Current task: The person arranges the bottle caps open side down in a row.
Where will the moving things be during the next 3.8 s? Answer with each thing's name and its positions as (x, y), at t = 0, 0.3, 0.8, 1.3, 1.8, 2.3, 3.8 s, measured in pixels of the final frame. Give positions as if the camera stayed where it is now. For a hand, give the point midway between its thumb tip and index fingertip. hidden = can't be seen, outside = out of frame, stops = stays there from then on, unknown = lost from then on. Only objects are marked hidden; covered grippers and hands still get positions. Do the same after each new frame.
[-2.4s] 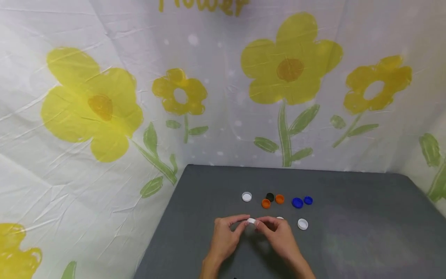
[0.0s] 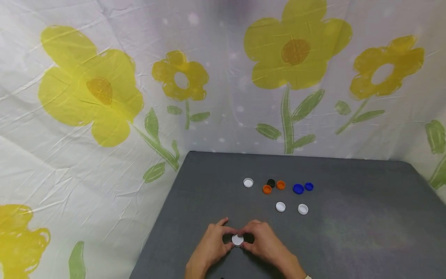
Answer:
left hand: (232, 238) (233, 237) (233, 221) (249, 200) (262, 192) (267, 196) (276, 205)
right hand: (235, 239) (235, 239) (243, 226) (264, 199) (276, 189) (278, 193) (279, 205)

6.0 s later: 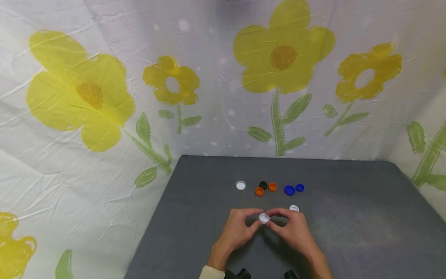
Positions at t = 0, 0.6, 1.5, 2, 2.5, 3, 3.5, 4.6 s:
white bottle cap with green logo: (264, 218) (264, 215) (258, 216) (258, 221) (253, 239) (253, 246) stops
left hand: (258, 216) (258, 215) (251, 212) (252, 221) (248, 238) (247, 245) (244, 235) (279, 196)
right hand: (261, 218) (261, 215) (257, 215) (256, 221) (251, 240) (250, 246) (253, 240) (291, 193)

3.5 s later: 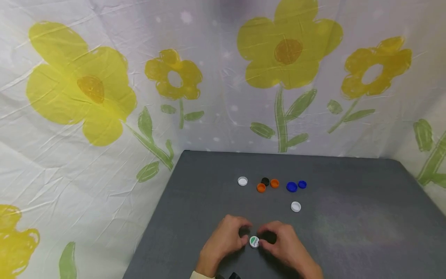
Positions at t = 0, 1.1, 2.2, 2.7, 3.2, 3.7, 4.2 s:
plain white bottle cap: (295, 206) (295, 206) (297, 206) (296, 206) (292, 202) (288, 202) (278, 206)
left hand: (246, 231) (281, 193) (292, 205) (292, 204) (288, 200) (283, 201) (274, 205)
right hand: (254, 236) (294, 191) (294, 205) (293, 205) (290, 200) (286, 200) (276, 205)

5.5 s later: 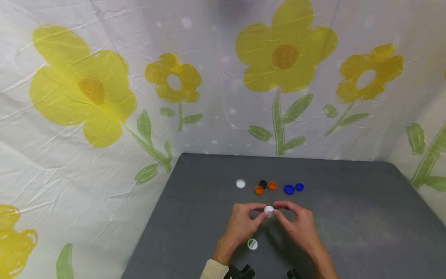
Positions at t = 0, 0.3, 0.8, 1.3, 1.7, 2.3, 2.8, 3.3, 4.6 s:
plain white bottle cap: (269, 212) (267, 208) (270, 210) (276, 223) (278, 239) (276, 250) stops
left hand: (264, 210) (261, 208) (262, 206) (271, 221) (273, 238) (271, 249) (270, 244) (242, 198) (233, 176)
right hand: (269, 207) (267, 208) (268, 210) (273, 223) (274, 240) (272, 251) (273, 245) (263, 208) (240, 176)

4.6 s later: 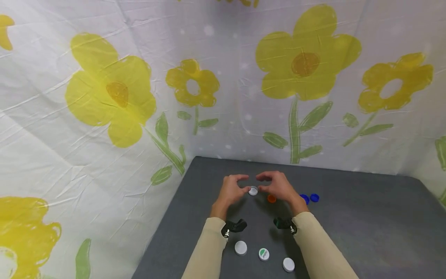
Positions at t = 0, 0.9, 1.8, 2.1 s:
translucent white bottle cap: (253, 191) (253, 190) (257, 187) (259, 184)

